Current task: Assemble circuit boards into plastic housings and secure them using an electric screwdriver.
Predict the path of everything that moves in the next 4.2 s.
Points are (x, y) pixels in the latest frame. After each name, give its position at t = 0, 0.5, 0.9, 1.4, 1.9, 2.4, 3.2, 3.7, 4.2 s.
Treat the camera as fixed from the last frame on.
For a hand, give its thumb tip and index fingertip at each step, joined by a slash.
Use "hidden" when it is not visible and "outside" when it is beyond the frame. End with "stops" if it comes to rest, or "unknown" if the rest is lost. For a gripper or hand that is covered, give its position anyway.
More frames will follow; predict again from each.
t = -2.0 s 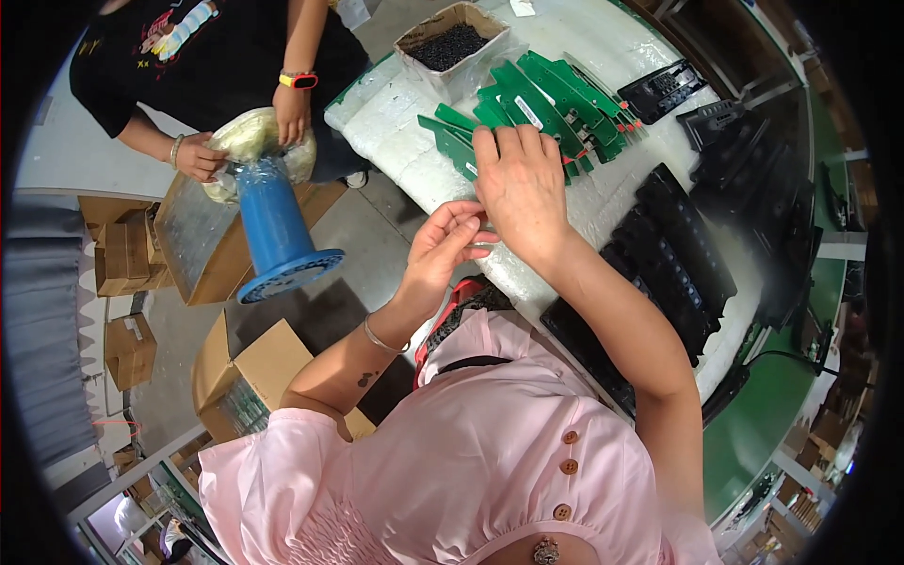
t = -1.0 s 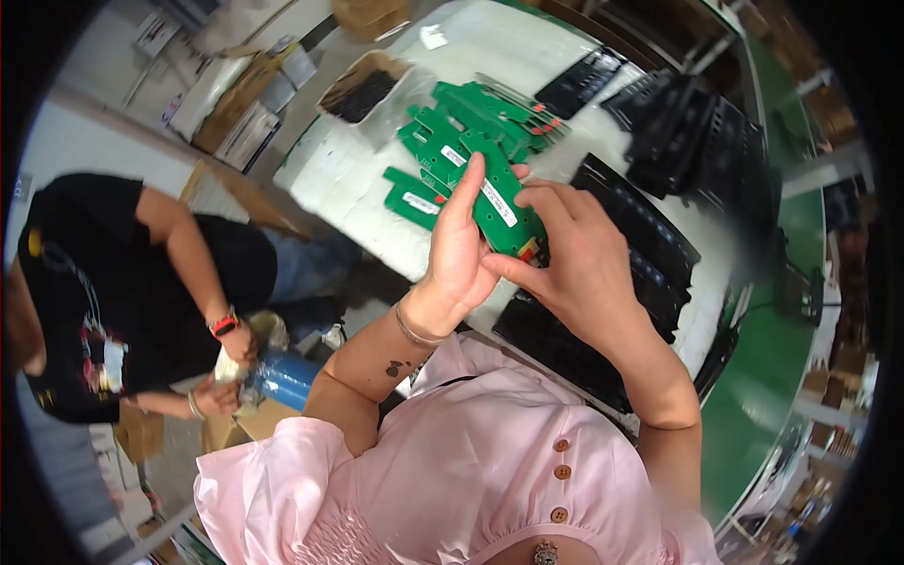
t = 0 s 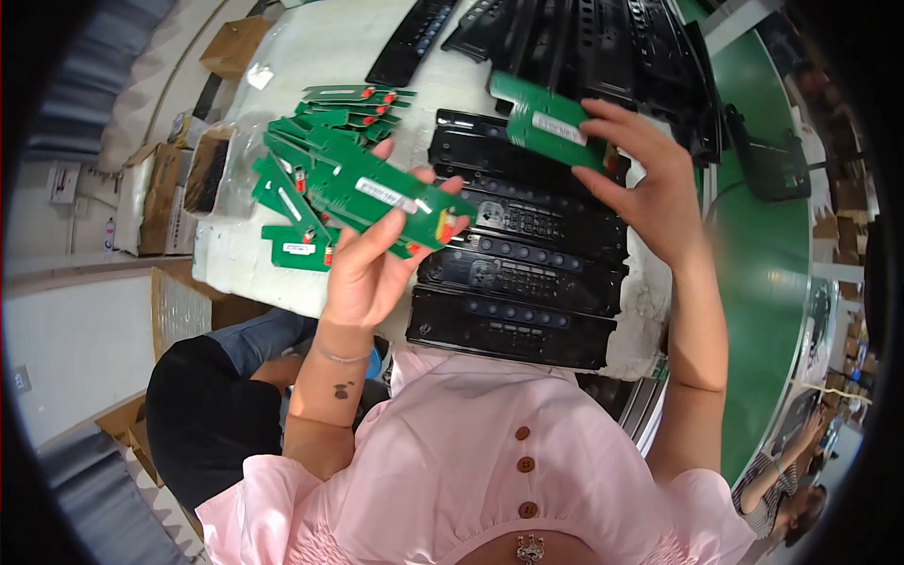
green circuit board: (554, 124) (532, 151) (534, 151) stops
green circuit board: (388, 195) (424, 191) (423, 186) (426, 185) (511, 189) (535, 202) stops
green circuit board: hidden hidden hidden hidden (421, 204) (391, 215) (436, 222) (550, 256) (530, 261)
green circuit board: hidden hidden hidden hidden hidden hidden hidden (374, 240) (385, 254)
left hand: (397, 206)/(395, 146) (429, 210)/(443, 155) (421, 201)/(444, 148) (425, 199)/(442, 148) (440, 234)/(459, 174) (406, 236)/(425, 185) (447, 246)/(475, 189) (367, 245)/(399, 192) (373, 253)/(409, 209)
right hand: (590, 172)/(593, 127) (566, 178)/(562, 149) (589, 181)/(586, 158) (588, 180)/(586, 158) (553, 245)/(558, 193) (576, 239)/(571, 204) (532, 275)/(543, 233) (590, 292)/(589, 258) (574, 298)/(573, 269)

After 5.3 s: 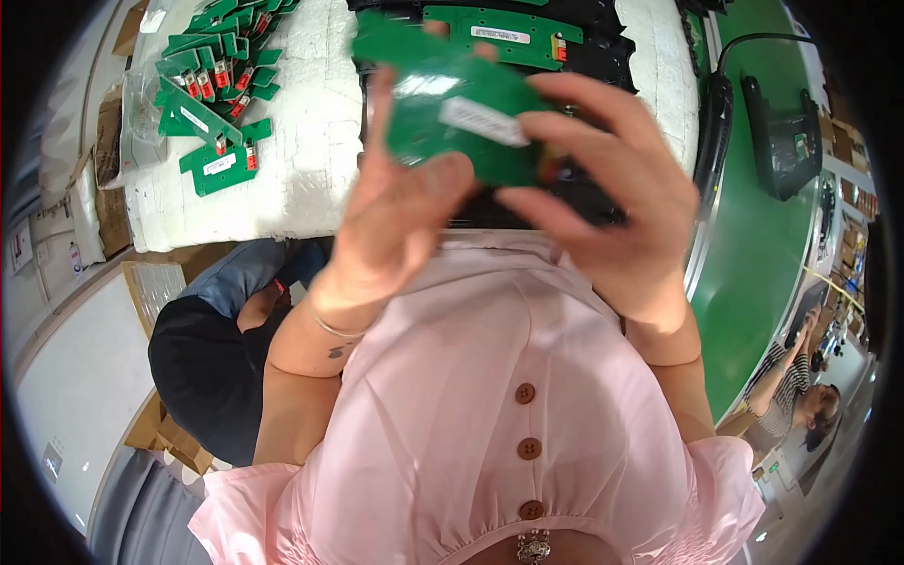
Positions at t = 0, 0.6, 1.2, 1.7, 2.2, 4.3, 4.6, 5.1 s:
green circuit board: (473, 120) (503, 186) (507, 186) (518, 196) stops
black electric screwdriver: (713, 162) (713, 162) (713, 162) (713, 162) (713, 162) (867, 299) hidden (857, 193)
left hand: (432, 122)/(427, 35) (417, 195)/(406, 166) (459, 216)/(455, 194) (406, 194)/(396, 167) (113, 112)/(113, 115) (354, 24)/outside (566, 52)/(608, 76) (575, 38)/(597, 62)
right hand: (538, 194)/(546, 128) (559, 223)/(553, 185) (574, 212)/(570, 186) (590, 235)/(599, 204) (721, 522)/(729, 546) unknown

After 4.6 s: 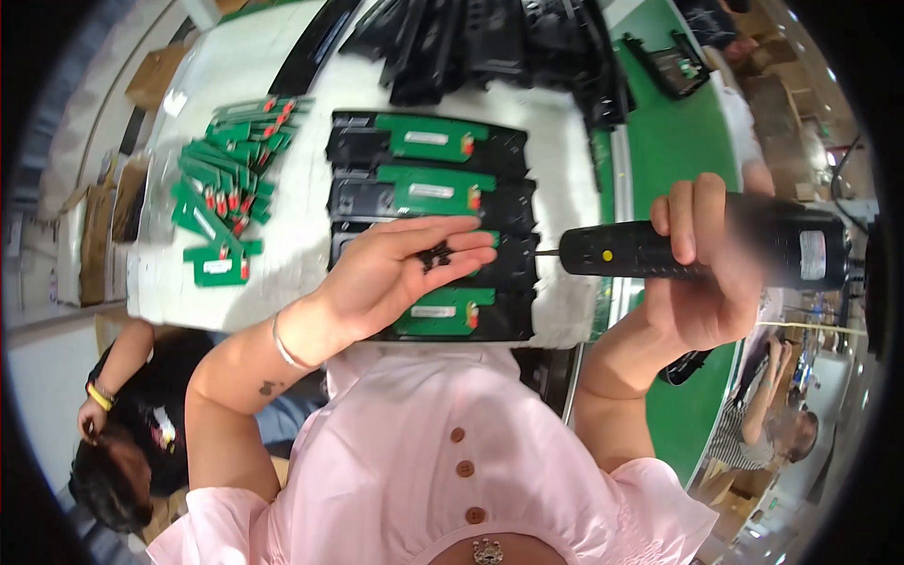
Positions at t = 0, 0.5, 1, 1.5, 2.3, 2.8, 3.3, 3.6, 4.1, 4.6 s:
black electric screwdriver: (702, 246) (644, 240) (601, 202) (530, 103) (488, 77) (511, 139) (512, 148) (506, 141) (475, 86) (444, 68)
handful of small black screws: (435, 256) (434, 251) (428, 219) (426, 233) (395, 220) (382, 208) (376, 210) (374, 205) (396, 215) (386, 209)
left hand: (437, 220)/(473, 227) (445, 207)/(463, 219) (430, 176)/(445, 190) (433, 189)/(469, 205) (406, 175)/(430, 183) (381, 170)/(399, 168) (381, 167)/(396, 172) (373, 166)/(388, 174) (394, 178)/(428, 176) (391, 174)/(410, 167)
right hand: (737, 270)/(763, 156) (711, 275)/(729, 193) (675, 226)/(687, 147) (526, 83)/(506, 37) (436, 72)/(430, 56) (547, 136)/(535, 48) (534, 148)/(543, 75) (525, 130)/(535, 63) (439, 73)/(431, 39) (390, 74)/(379, 53)

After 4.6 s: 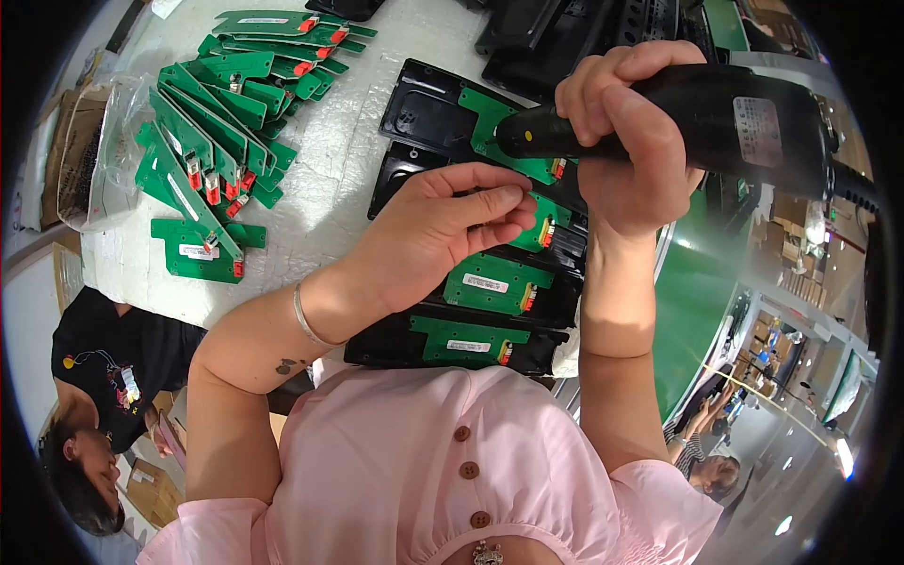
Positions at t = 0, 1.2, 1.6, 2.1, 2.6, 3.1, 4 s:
black electric screwdriver: (664, 120) (681, 112) (675, 87) (726, 271) (693, 117) (670, 61) (714, 243)
handful of small black screws: (480, 226) (491, 242) (480, 228) (466, 209) (478, 216) (472, 211) (459, 201)
left hand: (506, 186)/(527, 181) (514, 200)/(544, 208) (511, 187)/(530, 185) (477, 151)/(502, 160) (492, 162)/(532, 175) (508, 189)/(528, 194) (471, 138)/(508, 157)
right hand: (630, 104)/(630, 59) (682, 89)/(683, 49) (655, 61)/(652, 35) (798, 386)/(850, 326) (713, 103)/(717, 55) (657, 28)/(652, 7) (757, 305)/(843, 230)

